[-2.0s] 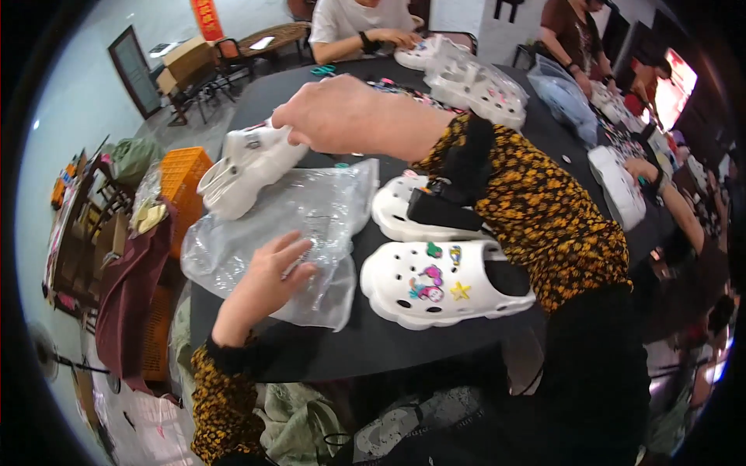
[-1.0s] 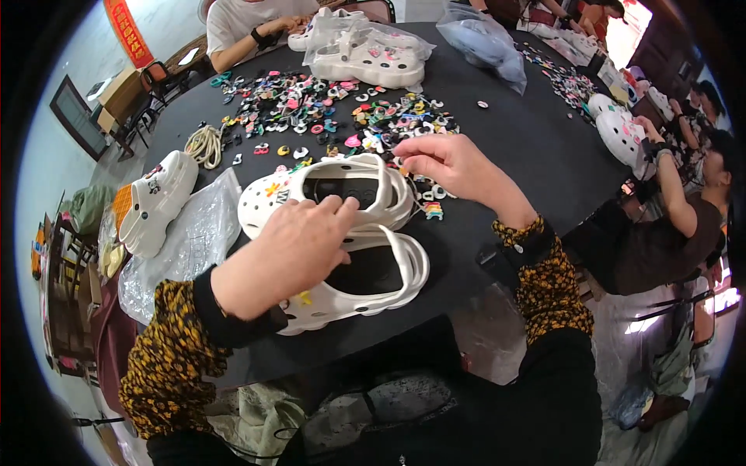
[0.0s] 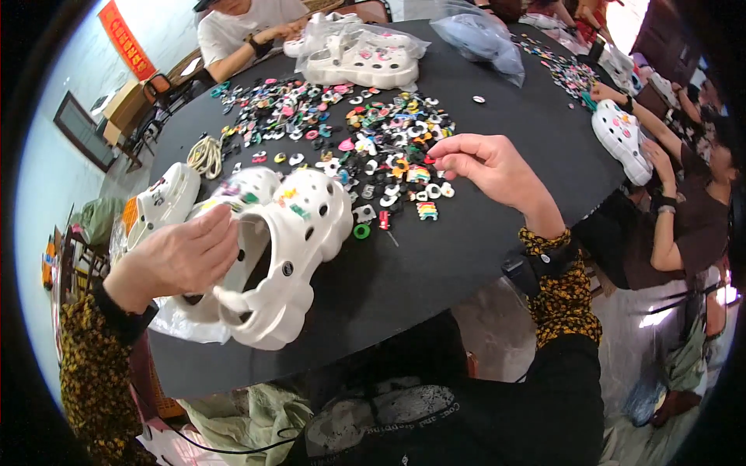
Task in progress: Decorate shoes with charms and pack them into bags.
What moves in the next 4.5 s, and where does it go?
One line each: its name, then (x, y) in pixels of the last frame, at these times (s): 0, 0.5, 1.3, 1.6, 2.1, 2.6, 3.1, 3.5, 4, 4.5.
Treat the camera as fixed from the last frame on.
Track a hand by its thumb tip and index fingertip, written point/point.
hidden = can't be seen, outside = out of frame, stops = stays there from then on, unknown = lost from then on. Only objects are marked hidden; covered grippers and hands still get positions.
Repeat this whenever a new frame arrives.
white clog with starfish and GOLF charms: (291, 254) (294, 255) (266, 241) (263, 256) (252, 257) (246, 261) (250, 263) (253, 259) (252, 262) (247, 264)
white clog with cactus and mermaid charms: (231, 227) (216, 230) (214, 222) (216, 225) (210, 227) stops
pink lollipop charm: hidden (288, 180) (288, 180) (288, 180) (288, 180) (282, 188) (273, 201) (277, 209) (280, 198) (276, 212)
left hand: (217, 257)/(231, 238) (246, 307)/(254, 281) (242, 309)/(230, 302) (241, 322)/(227, 317) (257, 284)/(235, 291) (262, 288)/(242, 306) (266, 294)/(246, 309) (259, 294)/(239, 313) stops
right hand: (445, 162)/(432, 156) (378, 110)/(365, 108) (359, 163)/(355, 161) (355, 164)/(352, 158) (301, 177)/(296, 172) (298, 174)/(295, 171) (278, 200)/(272, 195) (284, 207)/(279, 206) (287, 199)/(283, 195) (288, 205)/(284, 203)

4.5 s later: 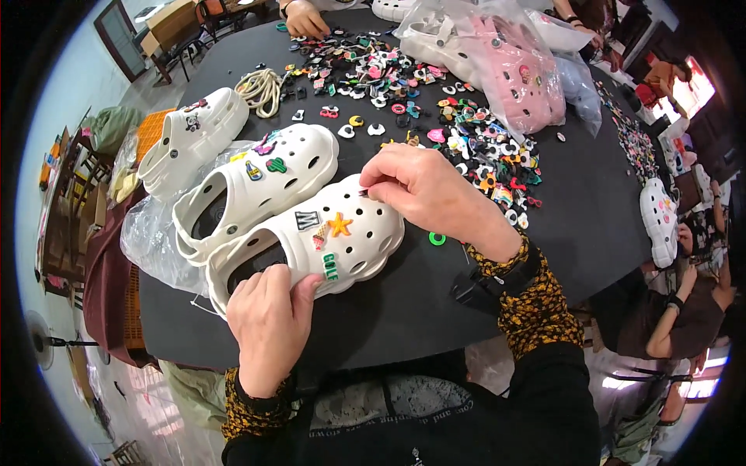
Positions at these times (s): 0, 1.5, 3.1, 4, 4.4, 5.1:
pink lollipop charm: (365, 192) (363, 191) (360, 208) (359, 187) (356, 196) (360, 203)
right hand: (376, 187)/(371, 182) (378, 180)/(372, 178) (373, 204)/(371, 201) (373, 181)/(371, 177) (368, 189)/(367, 187) (371, 199)/(375, 195)

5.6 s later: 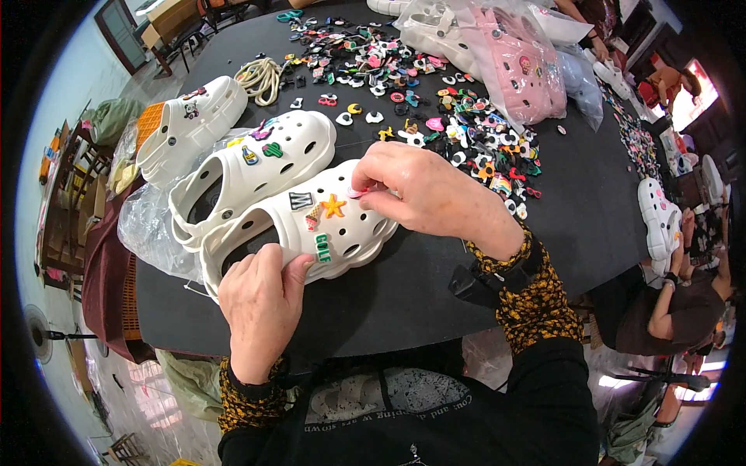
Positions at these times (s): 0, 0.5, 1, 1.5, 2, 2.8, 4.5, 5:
left hand: (307, 255)/(274, 275) (308, 256)/(277, 275) (308, 251)/(281, 267) (310, 250)/(285, 269) stops
right hand: (368, 192)/(366, 185) (363, 193)/(365, 185) (373, 199)/(364, 192) (384, 212)/(357, 200) (371, 220)/(351, 202) (368, 172)/(363, 170) (378, 200)/(360, 191) (377, 219)/(354, 199)

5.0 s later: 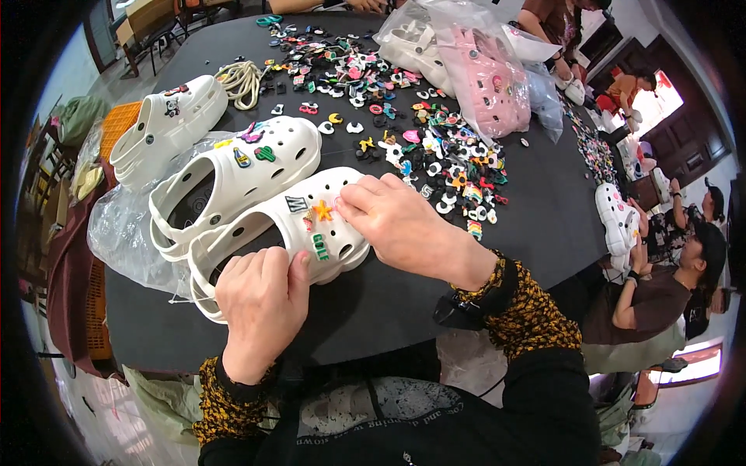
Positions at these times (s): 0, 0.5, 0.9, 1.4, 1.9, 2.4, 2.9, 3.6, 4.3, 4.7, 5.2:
white clog with starfish and GOLF charms: (289, 233) (288, 233) (293, 231) (290, 236) (290, 232) (286, 231) (286, 232) (308, 248) (292, 231) stops
left hand: (301, 254)/(281, 274) (306, 263)/(289, 283) (303, 253)/(283, 275) (296, 254)/(274, 279) (293, 253)/(273, 278) (294, 252)/(276, 278) (287, 257)/(269, 283) (289, 247)/(255, 266) (288, 259)/(267, 286) (295, 259)/(274, 282) (272, 270)/(260, 259)
right hand: (365, 224)/(343, 204) (344, 225)/(338, 212) (358, 206)/(342, 195) (360, 184)/(349, 176) (372, 207)/(349, 199) (357, 215)/(345, 211) (375, 194)/(360, 185) (317, 198)/(322, 185) (385, 188)/(373, 181) (394, 174)/(384, 167) (412, 159)/(403, 152)

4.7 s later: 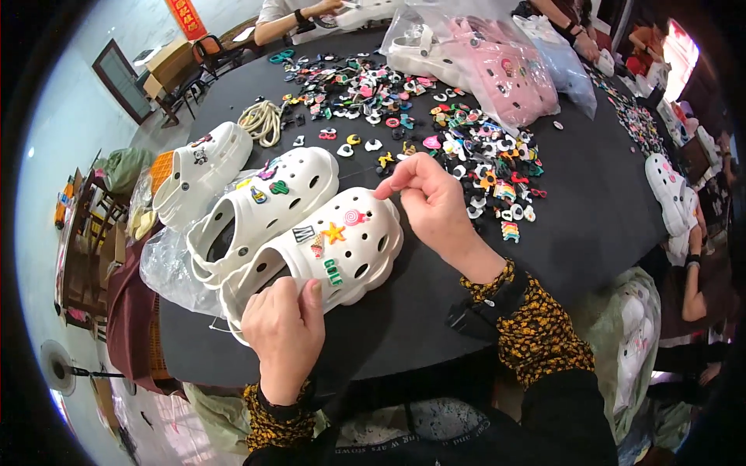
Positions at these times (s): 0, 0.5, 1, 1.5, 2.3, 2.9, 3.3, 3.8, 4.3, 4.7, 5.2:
left hand: (315, 283)/(297, 305) (292, 295)/(277, 285) (269, 256)/(247, 214) (269, 270)/(267, 237) (266, 267)/(263, 235) stops
right hand: (408, 188)/(394, 183) (426, 169)/(414, 164) (454, 147)/(444, 135) (442, 148)/(438, 142) (430, 194)/(436, 185) (439, 186)/(429, 173) (436, 173)/(428, 162) (471, 147)/(462, 136) (482, 147)/(466, 135) (489, 154)/(481, 145) (483, 146)/(463, 130)

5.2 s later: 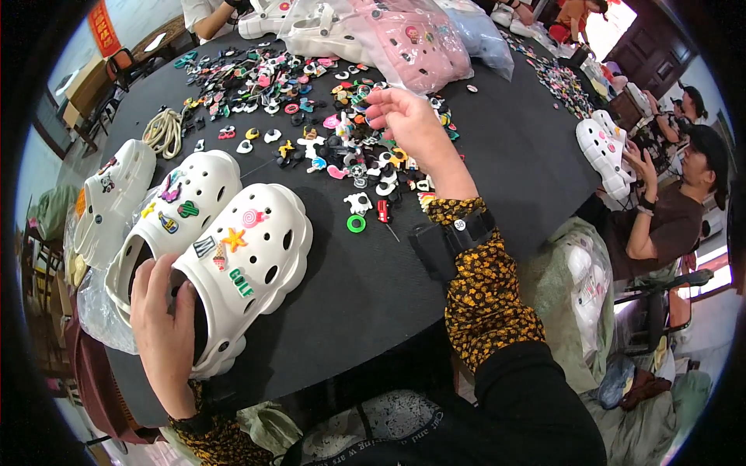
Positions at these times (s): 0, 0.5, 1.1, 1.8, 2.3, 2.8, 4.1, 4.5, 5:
white clog with starfish and GOLF charms: (237, 270) (237, 270) (237, 270) (237, 270) (237, 270) (237, 270) (237, 270) (237, 270) (222, 282)
white clog with cactus and mermaid charms: (173, 223) (173, 223) (173, 223) (173, 223) (173, 223) (173, 223) (173, 223) (173, 223) (153, 242)
left hand: (178, 291)/(167, 258) (176, 292)/(164, 261) (178, 290)/(164, 259) (178, 292)/(165, 262) (179, 290)/(166, 260) (178, 290)/(164, 262) (178, 289)/(165, 262) (180, 287)/(166, 259) (195, 285)/(176, 265)
right hand: (385, 117)/(363, 104) (373, 133)/(352, 133) (392, 157)/(396, 147) (376, 128)/(368, 121) (373, 150)/(359, 142) (359, 156)/(346, 137) (355, 161)/(347, 158) (350, 151)/(343, 148) (232, 141)/(228, 139)

